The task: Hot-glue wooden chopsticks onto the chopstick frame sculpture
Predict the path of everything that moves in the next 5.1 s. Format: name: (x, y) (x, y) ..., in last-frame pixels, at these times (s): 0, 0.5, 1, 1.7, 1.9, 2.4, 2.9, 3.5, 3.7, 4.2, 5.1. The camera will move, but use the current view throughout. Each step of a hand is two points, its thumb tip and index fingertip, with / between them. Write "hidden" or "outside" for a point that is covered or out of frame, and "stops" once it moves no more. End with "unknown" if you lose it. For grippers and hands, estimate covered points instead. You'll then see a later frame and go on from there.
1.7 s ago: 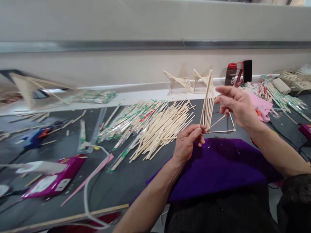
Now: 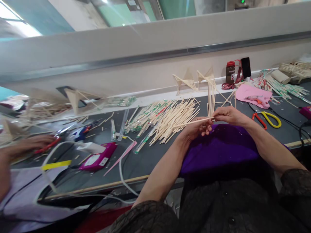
bare wooden chopstick: (194, 122) (200, 139) (196, 120) (194, 121) (194, 122) (194, 109) (195, 136) (193, 111) (196, 105) (195, 112) (195, 114)
bare wooden chopstick: hidden hidden hidden hidden hidden (176, 103) (199, 129) (191, 119) (187, 109) (193, 112) (193, 114)
left hand: (212, 119)/(212, 125) (215, 121)/(213, 124) (193, 108)/(193, 111) (160, 104)/(173, 112) (190, 124)/(193, 123) (174, 98)/(176, 99) (204, 121)/(204, 123) (203, 116)/(206, 114) (195, 113)/(193, 105) (184, 105)/(186, 104) (185, 104)/(186, 106)
right hand: (214, 119)/(211, 121) (214, 119)/(211, 123) (216, 113)/(214, 115) (213, 117)/(211, 120) (213, 118)/(211, 121) (213, 115)/(211, 118) (214, 118)/(209, 121) (214, 114)/(212, 116) (215, 112)/(213, 116) (212, 119)/(212, 124) (210, 125)/(212, 127)

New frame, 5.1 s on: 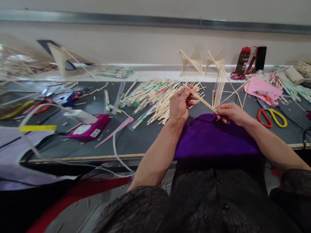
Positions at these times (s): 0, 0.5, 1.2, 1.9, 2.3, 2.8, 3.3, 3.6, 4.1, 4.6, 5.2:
bare wooden chopstick: (202, 99) (202, 101) (200, 94) (193, 96) (198, 97) (203, 84) (201, 87) (201, 94) (206, 91) (243, 70) (240, 70)
bare wooden chopstick: (199, 99) (199, 100) (181, 90) (196, 118) (196, 118) (199, 118) (197, 116) stops
left hand: (192, 86)/(193, 88) (192, 88)/(193, 89) (165, 78)/(168, 77) (174, 79)/(179, 78) (188, 85)/(194, 85) (200, 117)/(202, 120) (201, 113)/(202, 113) (198, 95)/(198, 88) (186, 82)/(189, 86) (222, 96)/(222, 97) (227, 98)/(225, 102)
right hand: (216, 113)/(217, 116) (215, 114)/(216, 117) (214, 111)/(215, 114) (213, 112)/(212, 113) (215, 108)/(214, 111) (220, 102)/(219, 105) (219, 103)/(219, 105) (218, 105)/(218, 109) (229, 97)/(227, 97) (258, 50)/(260, 48) (240, 59)/(242, 60)

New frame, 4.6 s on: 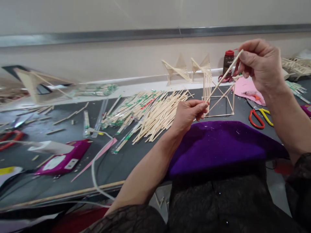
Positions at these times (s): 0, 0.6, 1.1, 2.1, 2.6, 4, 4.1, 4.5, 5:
bare wooden chopstick: (225, 76) (223, 75) (222, 82) (213, 96) (211, 96) (209, 95) stops
left hand: (208, 104)/(208, 106) (214, 105)/(213, 110) (207, 113)/(211, 115) (205, 110)/(206, 107) (207, 110)/(207, 107) (208, 111)/(207, 110) stops
right hand: (236, 54)/(238, 52) (221, 65)/(223, 65) (224, 70)/(223, 68) (211, 87)/(215, 86) (210, 87)/(214, 86) (208, 86)/(212, 86) stops

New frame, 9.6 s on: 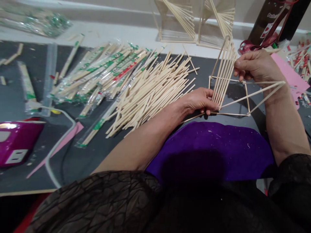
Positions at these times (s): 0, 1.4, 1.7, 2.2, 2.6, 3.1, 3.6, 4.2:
bare wooden chopstick: (228, 82) (227, 84) (227, 84) (226, 86) (226, 85) (227, 87) hidden (222, 138)
left hand: (221, 110)/(221, 104) (220, 111)/(220, 105) (220, 111)/(220, 105) (221, 111)/(220, 105) (219, 111)/(219, 104) (219, 109)/(219, 104) (210, 79)/(208, 76) (248, 115)/(248, 100)
right hand: (230, 65)/(235, 70) (229, 66)/(234, 70) (230, 63)/(234, 69) (231, 66)/(234, 72) (232, 65)/(235, 71) (237, 61)/(238, 66) unknown

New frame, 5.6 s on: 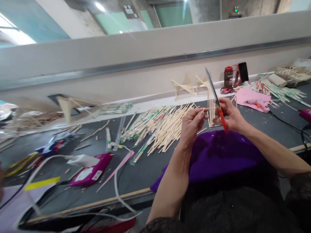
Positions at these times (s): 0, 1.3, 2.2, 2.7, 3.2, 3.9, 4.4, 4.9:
bare wooden chopstick: (204, 111) (199, 117) (199, 114) hidden hidden hidden hidden hidden
scissors with red and yellow handles: (219, 107) (221, 122) (221, 122) (222, 123) stops
left hand: (206, 111)/(207, 111) (207, 116)/(204, 118) (206, 114)/(202, 117) (208, 117)/(206, 120) (209, 116)/(205, 125) (206, 114)/(201, 119) (211, 118)/(209, 121) (212, 118)/(209, 128)
right hand: (215, 120)/(214, 102) (215, 134)/(211, 117) (220, 125)/(213, 118) (216, 131)/(211, 117) (220, 128)/(213, 120) (220, 125)/(214, 117) (216, 131)/(213, 116) (220, 127)/(214, 118)

